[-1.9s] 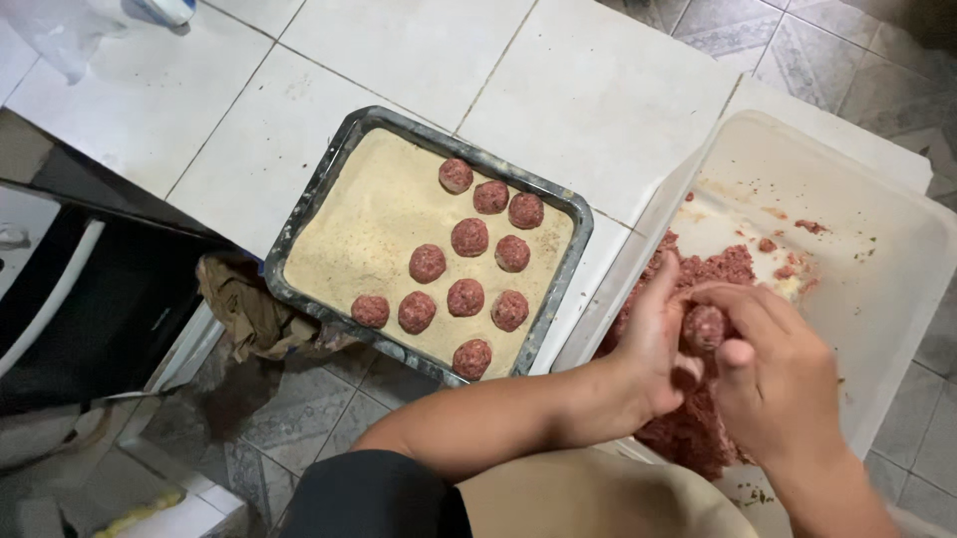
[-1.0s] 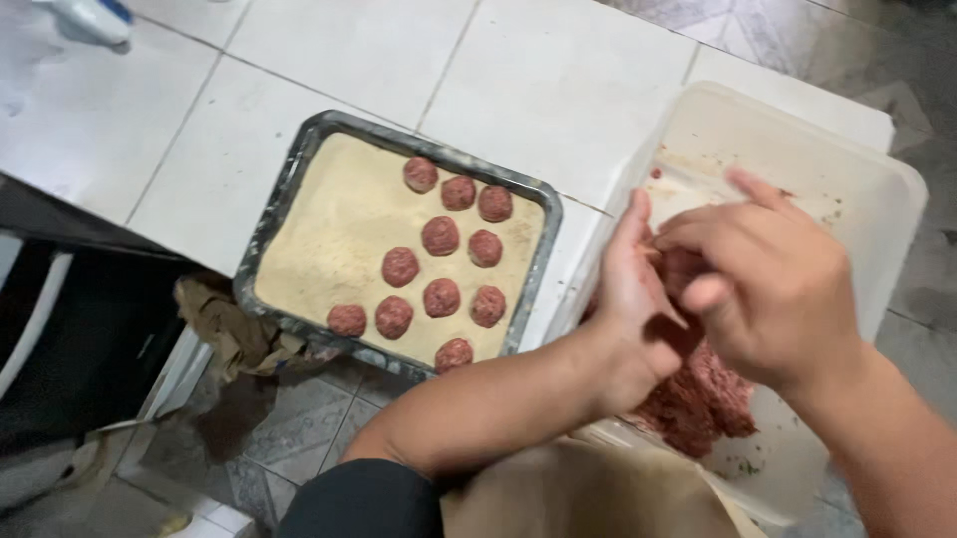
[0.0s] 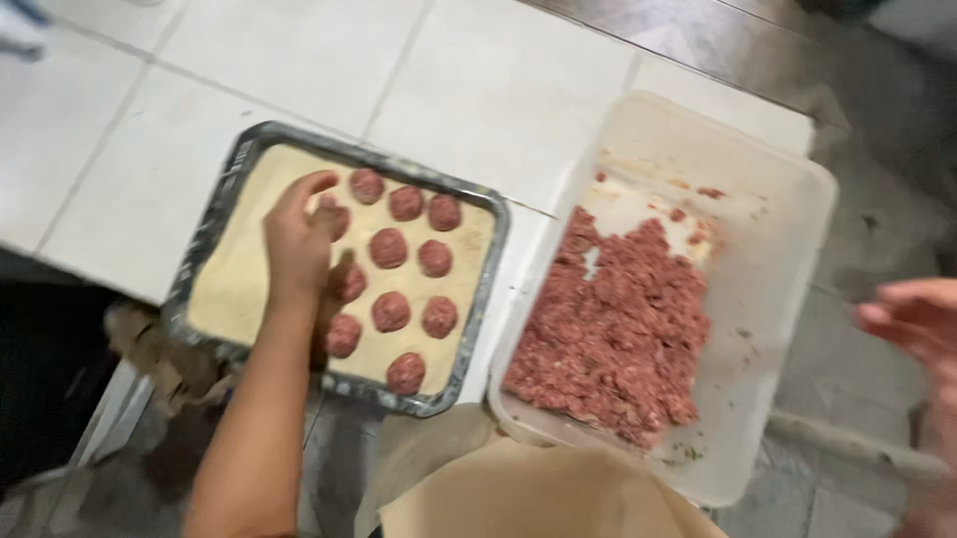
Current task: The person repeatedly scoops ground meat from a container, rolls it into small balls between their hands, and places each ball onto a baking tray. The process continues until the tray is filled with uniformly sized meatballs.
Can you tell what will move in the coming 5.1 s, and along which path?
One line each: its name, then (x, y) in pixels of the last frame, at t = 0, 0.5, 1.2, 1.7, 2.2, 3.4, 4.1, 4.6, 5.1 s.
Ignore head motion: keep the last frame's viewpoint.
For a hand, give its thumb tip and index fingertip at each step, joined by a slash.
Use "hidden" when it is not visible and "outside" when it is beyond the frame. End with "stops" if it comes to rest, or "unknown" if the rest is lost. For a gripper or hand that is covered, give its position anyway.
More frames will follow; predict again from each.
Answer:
raw meatball: hidden hidden hidden hidden hidden hidden (677, 333) (646, 329) (617, 309)
left hand: (343, 198)/(342, 175) (631, 303)/(647, 245) (585, 296)/(594, 282) (580, 280)/(593, 270) (580, 290)/(598, 277) (571, 308)/(602, 285) (677, 374)/(701, 303) (668, 349)/(651, 310) (642, 322)/(643, 291)
right hand: outside/(868, 286) (589, 309)/(584, 288) (659, 385)/(624, 349) (641, 359)/(624, 348) (632, 330)/(624, 320) (681, 385)/(664, 368) (678, 363)/(694, 308) (648, 352)/(676, 318) (703, 369)/(727, 336)

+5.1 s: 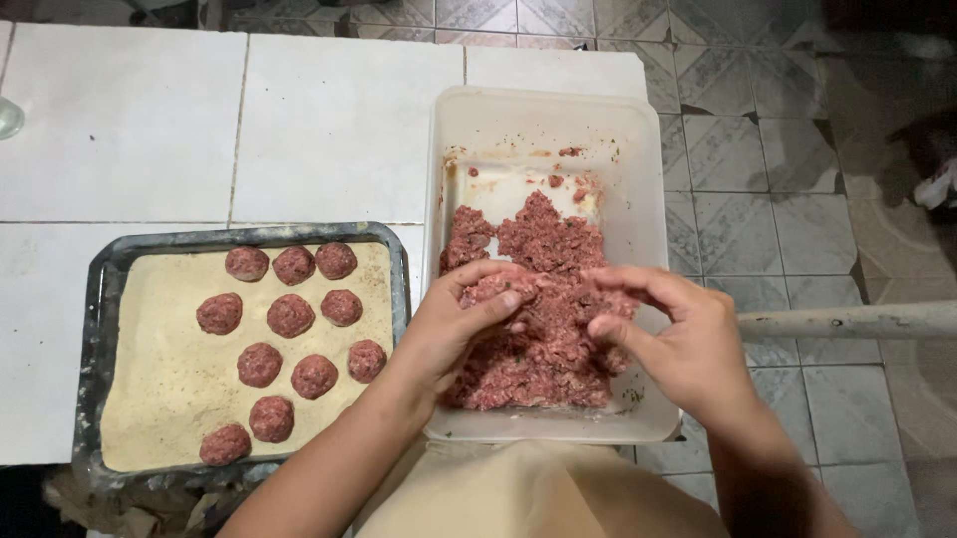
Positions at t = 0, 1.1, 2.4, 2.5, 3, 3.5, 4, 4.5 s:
raw meatball: (501, 299) (539, 335) (473, 318) (467, 317) hidden hidden hidden (505, 288)
left hand: (524, 303)/(522, 272) (533, 315)/(540, 310) (417, 247)/(472, 247) (431, 246)/(470, 268) (392, 250)/(491, 193) (429, 229)/(482, 247) (419, 243)/(531, 209) (492, 226)/(505, 243)
right hand: (586, 327)/(596, 288) (572, 315)/(569, 293) (467, 429)/(449, 328) (495, 426)/(470, 354) (432, 405)/(442, 334) (477, 399)/(460, 324) (474, 377)/(466, 315) (593, 322)/(546, 292)

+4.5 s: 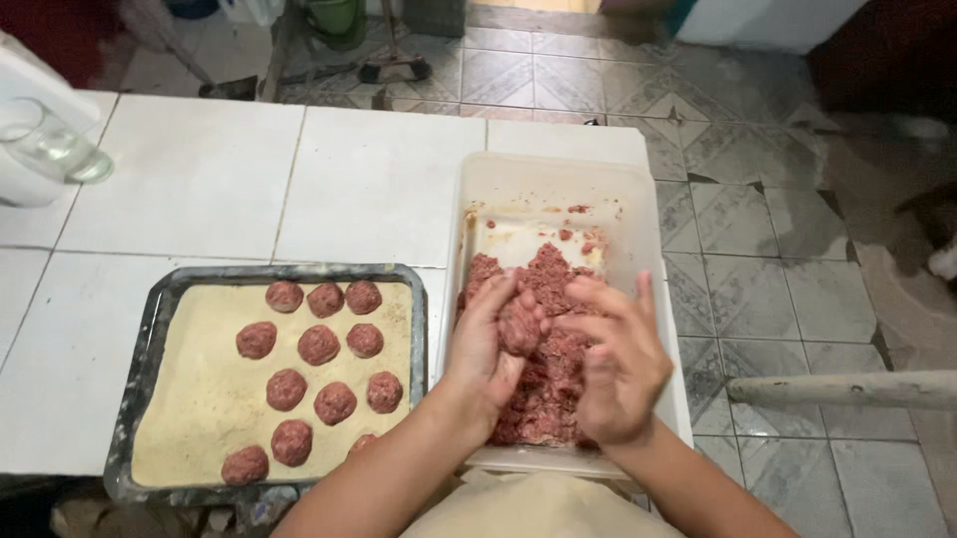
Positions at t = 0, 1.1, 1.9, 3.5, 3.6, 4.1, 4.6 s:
raw meatball: (519, 324) hidden hidden (242, 404) (230, 411) (244, 401) (244, 401)
left hand: (509, 268)/(520, 284) (482, 294)/(533, 308) (437, 285)/(484, 296) (227, 415)/(238, 395) (224, 400)/(225, 376) (524, 362)/(527, 323) (534, 386)/(541, 368)
right hand: (595, 346)/(555, 324) (510, 340)/(500, 345) (423, 399)/(437, 350) unknown

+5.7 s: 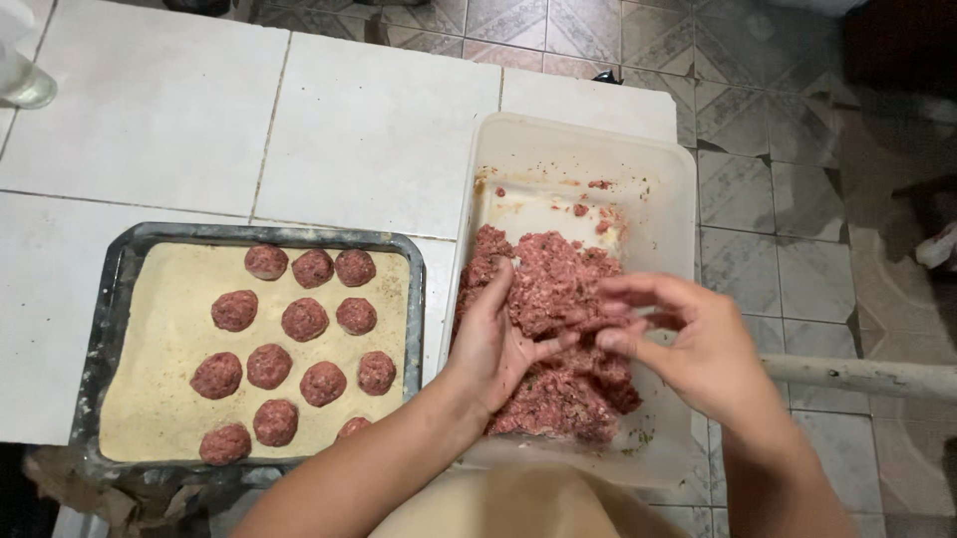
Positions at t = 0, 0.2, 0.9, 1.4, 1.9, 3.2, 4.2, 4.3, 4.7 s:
raw meatball: (546, 296) (559, 300) (562, 334) (554, 343) (526, 319) (544, 317) (534, 330) (534, 324) (526, 327)
left hand: (508, 258)/(532, 266) (544, 283)/(557, 280) (568, 336)/(567, 319) (568, 355)/(566, 341) (498, 255)/(550, 289) (524, 267)/(544, 283) (509, 265)/(533, 282) (509, 269)/(525, 275) (452, 254)/(554, 232)
right hand: (598, 352)/(602, 283) (584, 318)/(591, 242) (594, 333)/(594, 296) (589, 345)/(591, 316) (652, 294)/(639, 291) (661, 302)/(653, 276) (547, 365)/(518, 349) (572, 339)/(542, 336) (576, 368)/(559, 317)

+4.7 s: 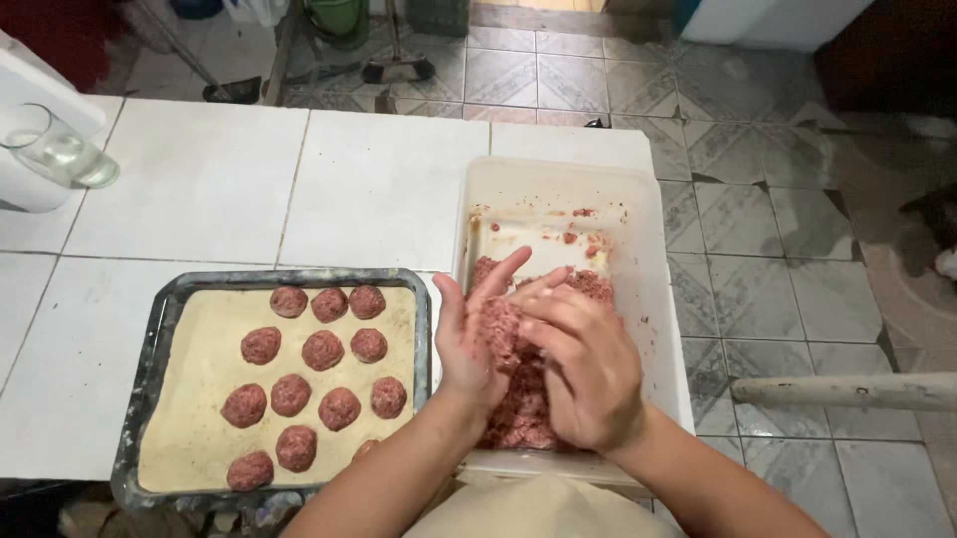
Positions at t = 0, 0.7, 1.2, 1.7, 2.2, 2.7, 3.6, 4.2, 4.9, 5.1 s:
raw meatball: (504, 329) (524, 338) (489, 329) (454, 321) (396, 322) (390, 318) (537, 309) (508, 323) hidden hidden
left hand: (441, 274)/(529, 252) (503, 274)/(526, 307) (444, 287)/(528, 255) (404, 261)/(450, 282) (335, 266)/(417, 243) (350, 264)/(407, 256) (562, 316)/(555, 295) (496, 257)/(541, 272) (450, 275)/(519, 246) (468, 262)/(527, 271)
right hand: (541, 353)/(525, 312) (557, 449)/(523, 370) (474, 413)/(494, 363) (659, 214)/(655, 206) (516, 277)/(512, 265) (495, 284)/(490, 277) (567, 303)/(558, 286) (585, 290)/(585, 262) (502, 402)/(526, 370) (526, 376)/(495, 319)

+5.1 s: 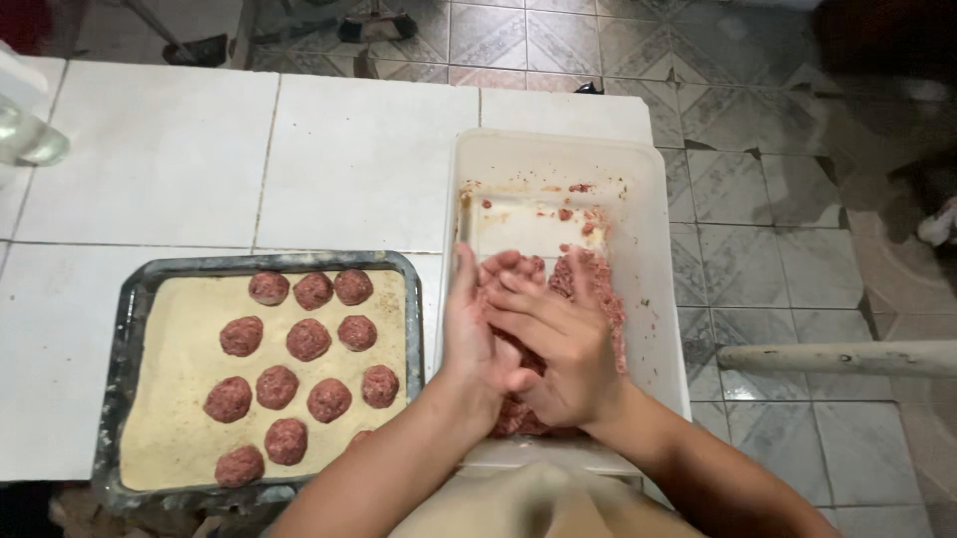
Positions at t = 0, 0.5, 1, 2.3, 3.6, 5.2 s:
raw meatball: hidden hidden (508, 322) (511, 345) hidden (151, 481)
left hand: (457, 246)/(522, 253) (443, 256)/(540, 216) (461, 247)/(510, 297) (501, 304)/(541, 247) (453, 262)/(509, 288) (61, 519)/(122, 452)
right hand: (527, 380)/(489, 310) (482, 425)/(495, 363) (598, 384)/(551, 328) (527, 340)/(504, 313) (516, 418)/(504, 340) unknown

